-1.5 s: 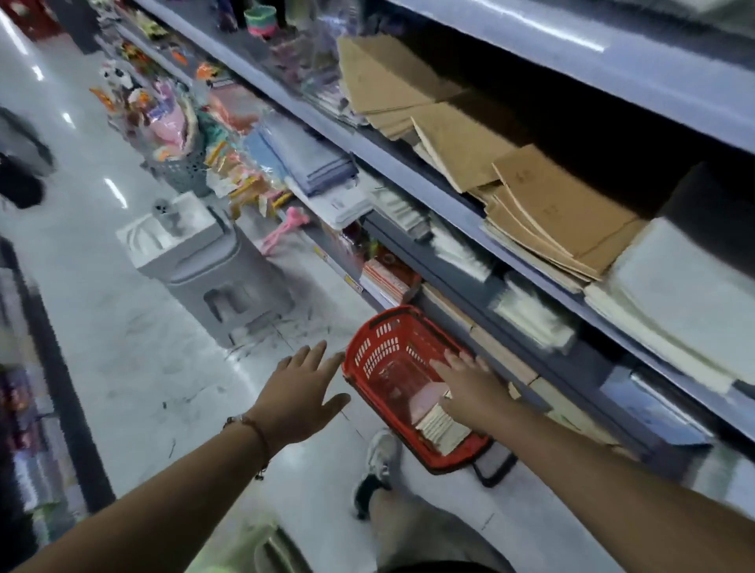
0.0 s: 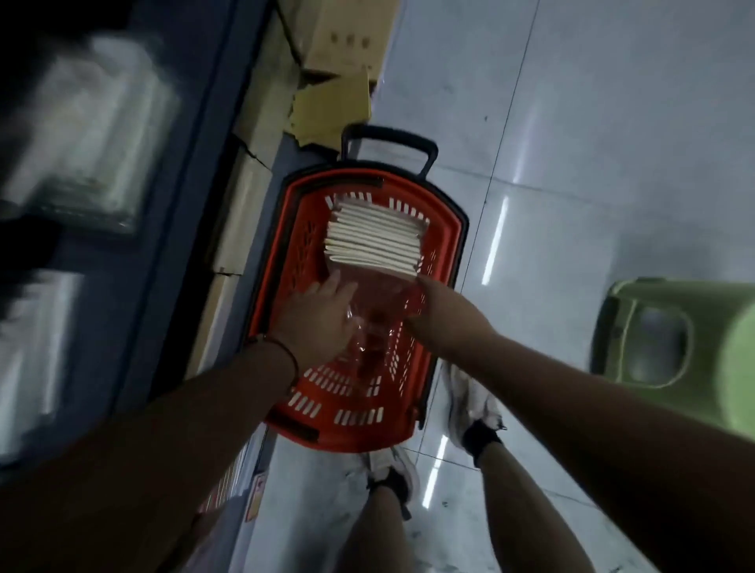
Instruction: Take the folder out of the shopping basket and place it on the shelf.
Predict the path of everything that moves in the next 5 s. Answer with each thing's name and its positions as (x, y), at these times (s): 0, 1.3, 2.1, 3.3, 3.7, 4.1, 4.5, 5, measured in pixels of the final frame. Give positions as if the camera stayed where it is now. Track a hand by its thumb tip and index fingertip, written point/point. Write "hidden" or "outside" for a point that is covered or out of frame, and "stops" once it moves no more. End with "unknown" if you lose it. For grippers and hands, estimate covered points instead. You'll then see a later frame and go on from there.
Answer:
pale pink notebook with oval emblem: (373, 291) (355, 318) hidden hidden hidden hidden hidden hidden
left hand: (359, 315)/(354, 276) (341, 303)/(340, 301) unknown
right hand: (406, 313)/(402, 284) (385, 294)/(382, 285) unknown

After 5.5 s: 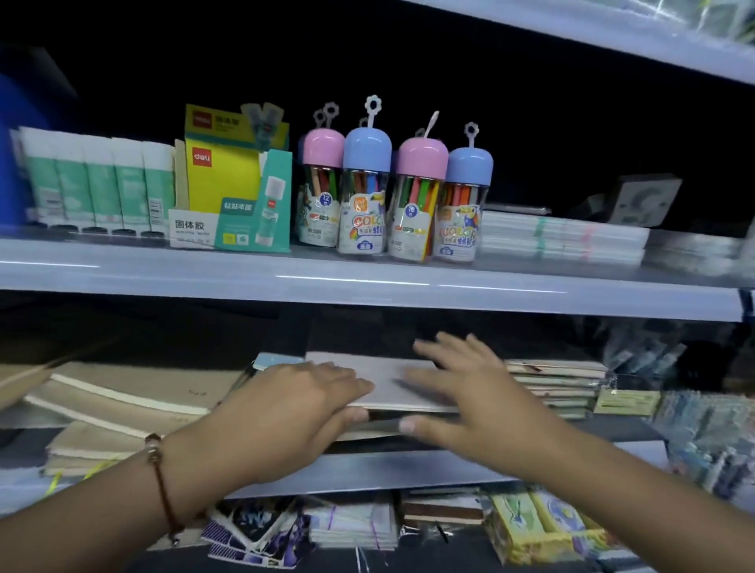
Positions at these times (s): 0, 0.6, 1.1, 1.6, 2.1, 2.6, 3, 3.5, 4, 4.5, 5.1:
pale pink notebook with oval emblem: (383, 376) (370, 366) (371, 351) stops
left hand: (363, 413)/(368, 395) (359, 382)/(364, 352) outside/(36, 543) unknown
right hand: (402, 420)/(395, 358) (397, 378)/(382, 352) outside outside outside outside outside outside outside outside outside

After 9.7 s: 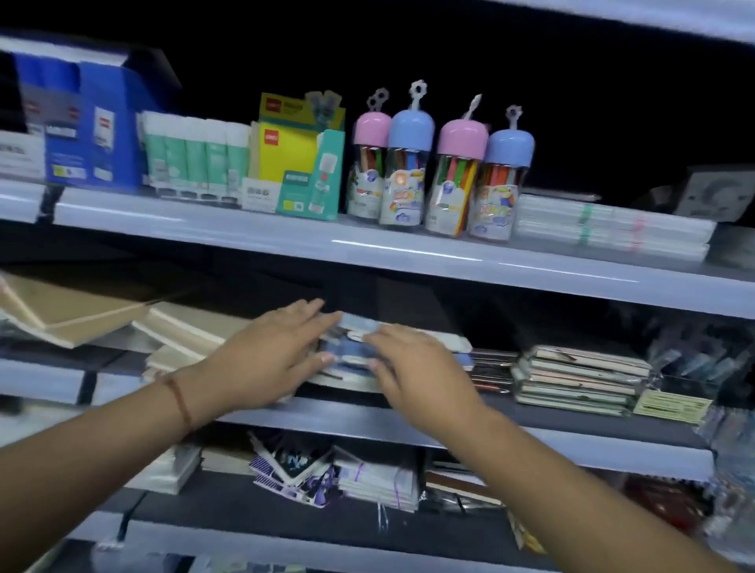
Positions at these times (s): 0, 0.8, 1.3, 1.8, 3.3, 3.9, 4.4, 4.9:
left hand: (340, 355)/(339, 313) outside outside outside outside outside outside outside
right hand: (371, 360)/(365, 345) outside outside outside outside outside outside outside

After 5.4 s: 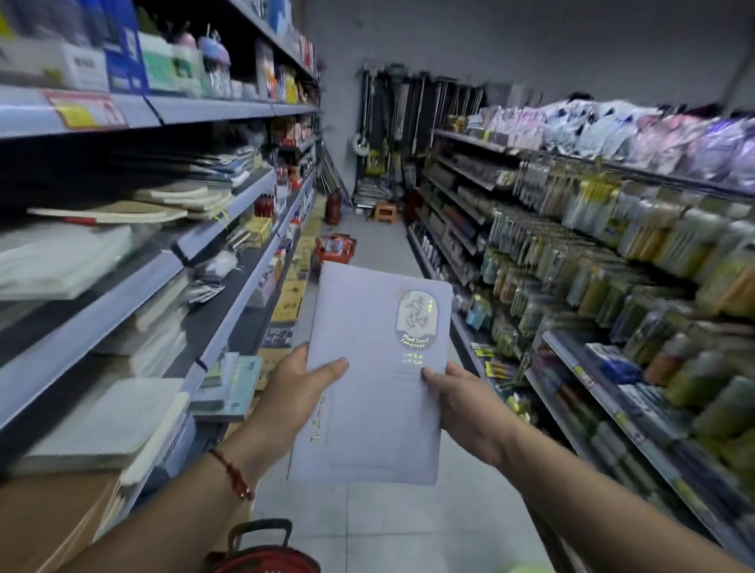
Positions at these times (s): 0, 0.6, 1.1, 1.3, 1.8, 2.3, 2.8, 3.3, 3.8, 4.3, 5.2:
lavender notebook with oval emblem: (375, 376) (494, 325) (405, 273) (378, 254) (361, 226) (331, 194) (285, 170) (265, 157) (247, 143) (233, 151) hidden
left hand: (344, 360)/(346, 348) (458, 302)/(454, 297) (378, 253)/(376, 253) (352, 239)/(353, 237) (342, 212)/(343, 212) (314, 184)/(314, 184) (265, 163)/(266, 166) (289, 167)/(273, 162) (257, 151)/(243, 156) (237, 157)/(218, 152) (353, 316)/(350, 356)
right hand: (422, 374)/(405, 362) (538, 321)/(517, 308) (443, 270)/(426, 264) (416, 248)/(401, 242) (385, 226)/(374, 222) (343, 191)/(333, 188) (291, 163)/(280, 158) (257, 158)/(253, 164) (256, 157)/(242, 153) (237, 157)/(221, 150) (295, 322)/(271, 335)

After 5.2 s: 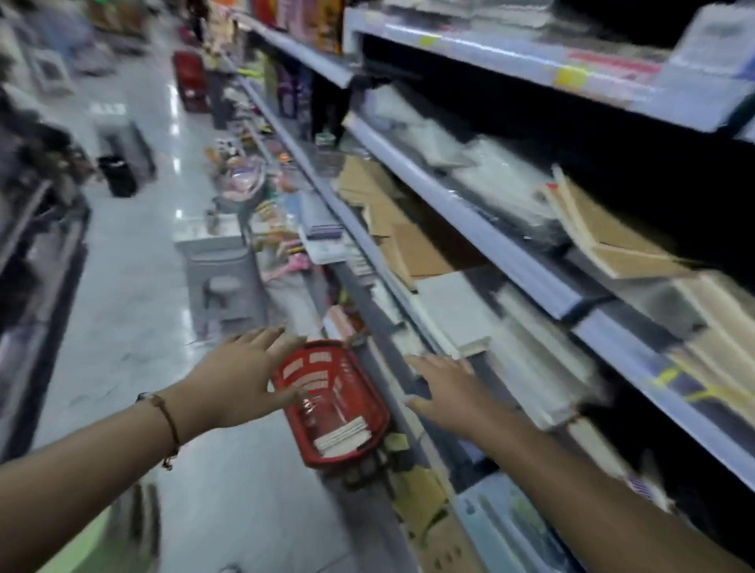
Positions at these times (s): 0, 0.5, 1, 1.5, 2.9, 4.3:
brown kraft notebook: hidden (334, 432) (334, 432) (334, 432) (332, 433) (322, 352)
left hand: (309, 387)/(295, 348) (224, 290)/(243, 272) (312, 292)/(336, 278) (341, 327)/(362, 337) (336, 403)/(347, 420) (341, 303)/(344, 299)
right hand: (400, 392)/(405, 348) (308, 338)/(322, 316) (347, 329)/(362, 320) (344, 376)/(368, 387) (318, 411)/(329, 432) (294, 331)/(302, 343)

